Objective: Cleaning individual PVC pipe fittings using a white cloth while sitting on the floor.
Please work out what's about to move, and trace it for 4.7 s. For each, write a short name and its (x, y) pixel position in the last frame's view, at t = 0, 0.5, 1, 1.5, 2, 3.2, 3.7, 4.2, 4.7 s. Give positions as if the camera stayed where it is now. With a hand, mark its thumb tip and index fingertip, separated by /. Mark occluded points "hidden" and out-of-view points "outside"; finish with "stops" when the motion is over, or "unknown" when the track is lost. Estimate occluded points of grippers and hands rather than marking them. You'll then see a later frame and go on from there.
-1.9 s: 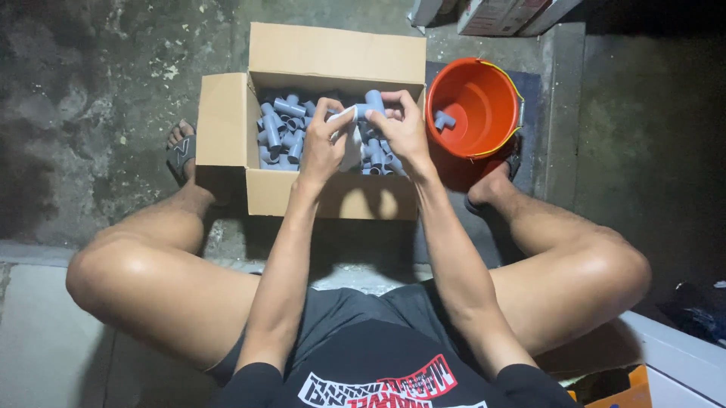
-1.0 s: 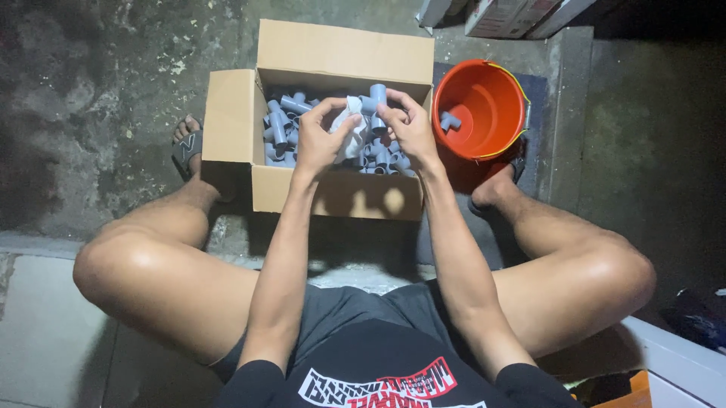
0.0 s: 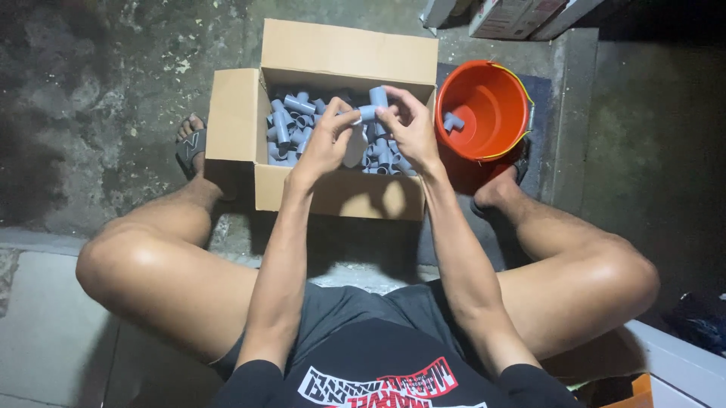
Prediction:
white cloth: (354, 141) (348, 145) (344, 127) (356, 152) (339, 113) (369, 120) (355, 96) (360, 136) (379, 158)
gray PVC tee fitting: (375, 108) (367, 106) (374, 115) (365, 112) (383, 105) (386, 90) (368, 106) (365, 96) (361, 113)
left hand: (349, 128)/(364, 123) (346, 121)/(361, 114) (346, 127)/(363, 120) (348, 122)/(361, 113) (347, 117)/(348, 101) (369, 123)/(368, 108) (361, 106)/(355, 84) (351, 113)/(350, 98) (358, 132)/(354, 110)
right hand: (378, 112)/(384, 90) (374, 117)/(375, 88) (381, 107)/(380, 101) (375, 116)/(365, 93) (387, 97)/(392, 92) (376, 105)/(388, 89) (361, 114)/(370, 93) (391, 100)/(371, 80) (380, 139)/(372, 124)

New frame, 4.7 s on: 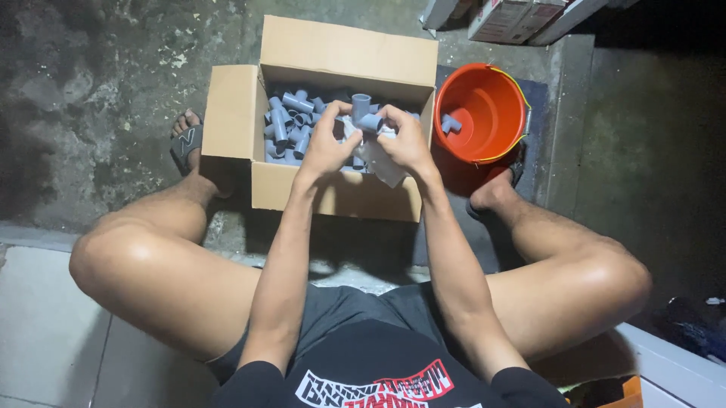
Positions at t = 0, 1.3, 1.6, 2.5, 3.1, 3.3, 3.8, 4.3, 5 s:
white cloth: (380, 159) (376, 138) (371, 145) (361, 128) (375, 145) (374, 120) (381, 154) stops
gray PVC tee fitting: (363, 113) (339, 100) (344, 100) (340, 91) (348, 99) (345, 101) (353, 100) stops
left hand: (360, 133)/(357, 110) (344, 111)/(339, 87) (346, 113)/(341, 87) (347, 102)/(340, 74) (354, 107)/(348, 83) (346, 105)/(339, 91) (361, 111)/(353, 84) (362, 113)/(356, 85) (365, 111)/(357, 89)
right hand: (381, 141)/(374, 125) (364, 120)/(360, 110) (366, 116)/(371, 107) (360, 123)/(362, 99) (375, 108)/(373, 106) (357, 121)/(366, 93) (371, 121)/(371, 116) (375, 115)/(375, 116) (380, 119)/(380, 114)

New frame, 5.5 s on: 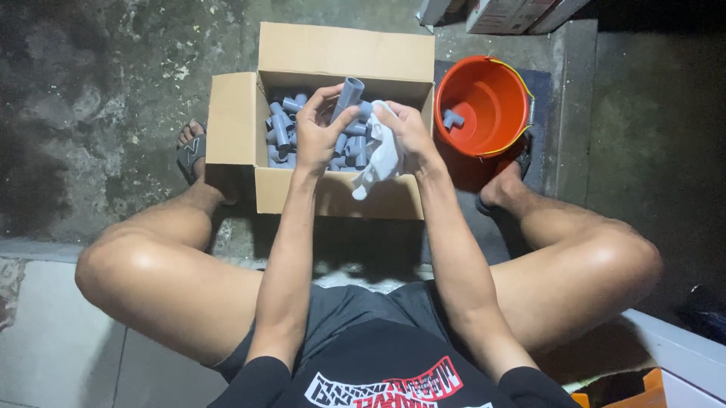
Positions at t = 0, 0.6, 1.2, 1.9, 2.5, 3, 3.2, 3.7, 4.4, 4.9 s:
white cloth: (379, 154) (379, 140) (376, 120) (376, 129) (379, 138) (360, 131) (360, 144) (353, 140) (296, 116) (296, 108)
gray PVC tee fitting: (349, 101) (340, 107) (328, 93) (339, 98) (342, 99) (330, 104) (341, 98) (364, 124) (480, 123) (461, 127)
left hand: (362, 110)/(350, 88) (350, 112)/(335, 96) (331, 104)/(320, 81) (341, 106)/(332, 87) (343, 107)/(333, 90) (325, 96)/(322, 95) (349, 108)/(336, 83) (362, 125)/(362, 114) (295, 114)/(270, 100) (288, 110)/(280, 89)
right hand: (372, 108)/(372, 113) (372, 110)/(368, 103) (379, 122)/(368, 96) (367, 118)/(362, 99) (370, 117)/(362, 102) (354, 127)/(348, 116) (359, 121)/(360, 115) (379, 97)/(354, 83) (483, 129)/(489, 125) (407, 124)/(408, 105)

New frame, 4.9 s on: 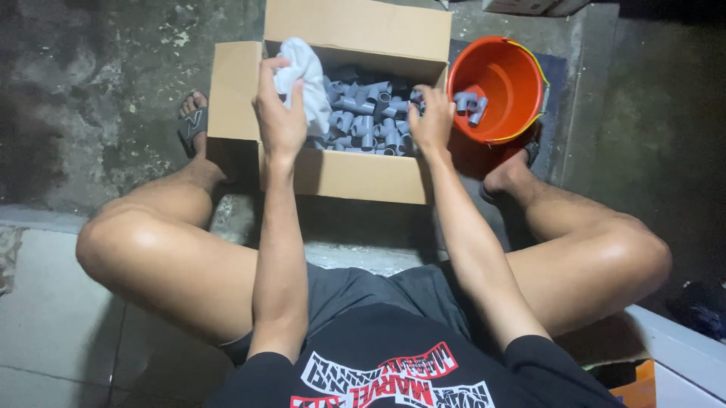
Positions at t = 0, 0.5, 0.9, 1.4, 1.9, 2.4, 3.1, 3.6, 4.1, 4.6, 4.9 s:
white cloth: (304, 84) (317, 105) (342, 99) (376, 119) (386, 81) (384, 89) (381, 141) (380, 102) (383, 106) (391, 81) (387, 85)
gray PVC tee fitting: hidden (395, 106) (396, 76) (362, 80) (353, 80) (363, 75) (373, 99) (374, 98) (361, 81) stops
left hand: (295, 86)/(288, 63) (314, 98)/(309, 83) (335, 94)/(335, 71) (373, 97)/(372, 84) (362, 93)/(354, 98) (363, 92)/(354, 78) (370, 110)/(377, 90) (370, 90)/(368, 77) (357, 103)/(352, 74) (354, 93)/(358, 76) (344, 89)/(354, 80)
right hand: (418, 106)/(419, 87) (392, 112)/(399, 108) (407, 68)/(413, 61) (407, 73)/(389, 75) (398, 95)/(395, 61) (393, 95)/(399, 65) (385, 96)/(375, 105) (374, 108)/(382, 91) (386, 94)/(382, 66) (428, 71)/(400, 53) (401, 85)/(403, 52)

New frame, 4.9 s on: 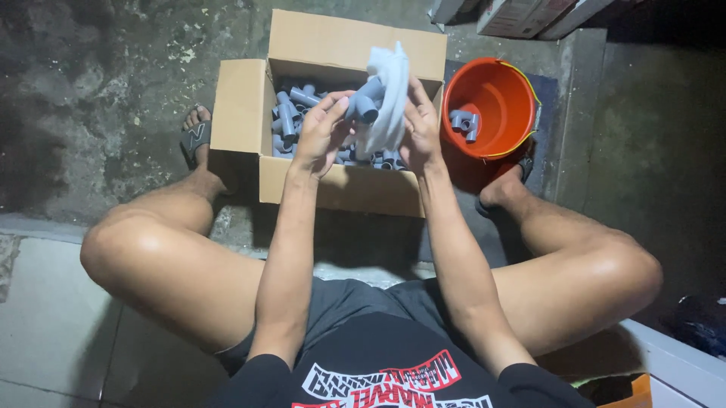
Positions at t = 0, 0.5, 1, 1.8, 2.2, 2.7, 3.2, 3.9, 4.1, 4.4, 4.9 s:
white cloth: (387, 100) (392, 78) (395, 106) (385, 116) (390, 115) (367, 126) (382, 110) (348, 113) (376, 106) (371, 108) (359, 117)
gray PVC tee fitting: (365, 100) (362, 96) (344, 120) (353, 118) (363, 106) (349, 91) (366, 123) (345, 88) (366, 121) (359, 88) (353, 90)
left hand: (345, 104)/(355, 95) (341, 99)/(349, 88) (328, 111)/(343, 109) (356, 125)/(352, 109) (366, 115)/(360, 93) (351, 104)/(342, 80) (356, 113)/(361, 112) (334, 100)/(333, 83) (352, 112)/(358, 102) (342, 104)/(350, 81) (341, 103)/(352, 95)
right hand: (401, 100)/(402, 69) (400, 98)/(398, 81) (440, 91)/(427, 82) (395, 107)/(403, 102) (397, 94)/(398, 91) (377, 123)/(360, 93) (376, 106)/(370, 97) (354, 119)/(343, 113) (382, 103)/(373, 91) (366, 112)/(367, 99) (362, 114)/(358, 107)

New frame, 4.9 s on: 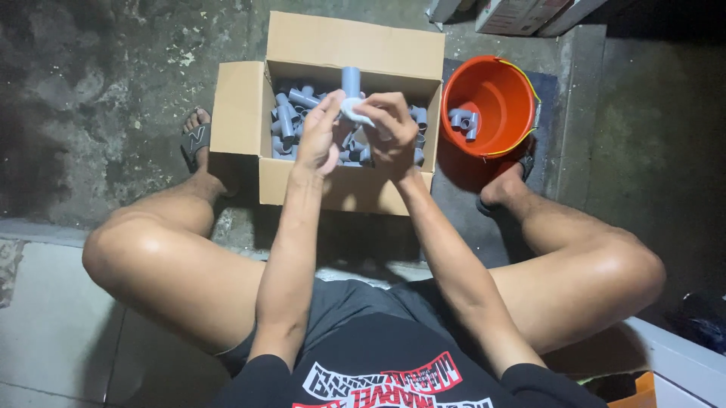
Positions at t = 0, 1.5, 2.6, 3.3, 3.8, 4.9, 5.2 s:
white cloth: (357, 114) (384, 122) (388, 117) (375, 115) (372, 122) (361, 127) (364, 124)
gray PVC tee fitting: (351, 88) (350, 107) (341, 96) (343, 101) (340, 105) (340, 91) (344, 91)
left hand: (339, 101)/(350, 93) (359, 117)/(360, 97) (352, 110)/(342, 94) (351, 108)/(338, 90) (346, 109)/(331, 96) (349, 94)/(336, 79) (346, 95)/(332, 86)
right hand: (360, 112)/(356, 105) (387, 114)/(372, 100) (398, 95)/(404, 76) (373, 102)/(375, 88) (368, 112)/(361, 101) (357, 115)/(358, 103) (365, 111)/(369, 93)

